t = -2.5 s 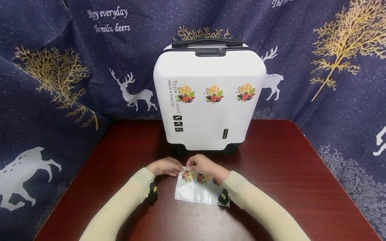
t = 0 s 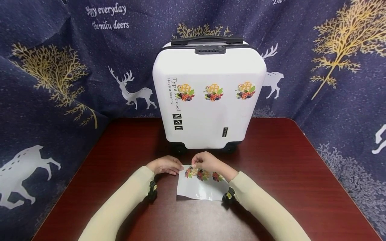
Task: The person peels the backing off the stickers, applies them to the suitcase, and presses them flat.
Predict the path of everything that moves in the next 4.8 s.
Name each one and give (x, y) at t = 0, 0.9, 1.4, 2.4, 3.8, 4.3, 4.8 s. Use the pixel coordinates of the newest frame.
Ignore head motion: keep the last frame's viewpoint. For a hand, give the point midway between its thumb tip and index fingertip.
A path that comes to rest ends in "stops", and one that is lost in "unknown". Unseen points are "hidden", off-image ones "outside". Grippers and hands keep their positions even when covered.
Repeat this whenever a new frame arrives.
colorful fruit sticker: (191, 172) (193, 172) (190, 161) (186, 135) (183, 121) stops
right hand: (192, 166) (194, 165) (194, 157) (193, 135) (190, 121) stops

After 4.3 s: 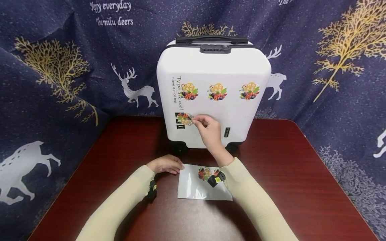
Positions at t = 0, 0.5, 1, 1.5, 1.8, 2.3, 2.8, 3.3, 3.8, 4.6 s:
right hand: (192, 120) (192, 117) (192, 116) (192, 116) (192, 116) (192, 115) (192, 115) (192, 116) (193, 118) (195, 137)

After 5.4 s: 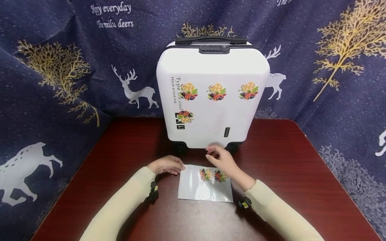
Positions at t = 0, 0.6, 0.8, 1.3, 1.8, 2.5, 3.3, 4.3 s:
left hand: (184, 170) (184, 169) (183, 169) (183, 169) (183, 169) (183, 169) (188, 165) (196, 168)
right hand: (206, 154) (208, 160) (208, 163) (206, 168) stops

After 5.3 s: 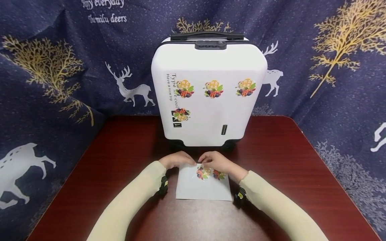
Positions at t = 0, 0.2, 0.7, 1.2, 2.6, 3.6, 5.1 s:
right hand: (200, 165) (199, 165) (198, 165) (199, 167) (201, 168) (203, 170) (206, 175)

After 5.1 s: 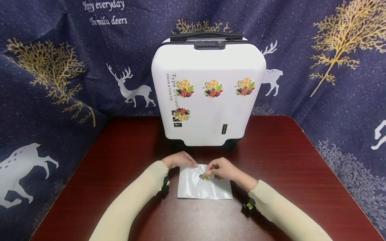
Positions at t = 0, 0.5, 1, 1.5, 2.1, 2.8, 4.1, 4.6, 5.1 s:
colorful fruit sticker: (206, 175) (207, 176) (208, 175) (209, 175) (211, 171) (209, 158) (207, 142) (207, 134) (207, 129)
right hand: (207, 175) (209, 175) (210, 173) (211, 173) (214, 169) (214, 157) (213, 141) (214, 134) (215, 129)

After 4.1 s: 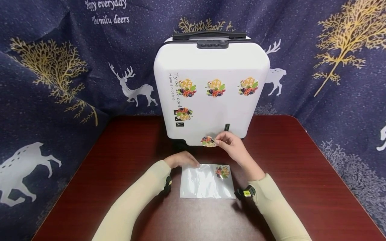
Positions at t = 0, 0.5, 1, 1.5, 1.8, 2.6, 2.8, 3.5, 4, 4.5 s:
colorful fruit sticker: (209, 142) (209, 134) (209, 129) (209, 126) (211, 124) (212, 118) (212, 118) stops
right hand: (215, 141) (216, 134) (217, 129) (218, 126) (218, 123) (220, 119) (219, 118) (220, 116) stops

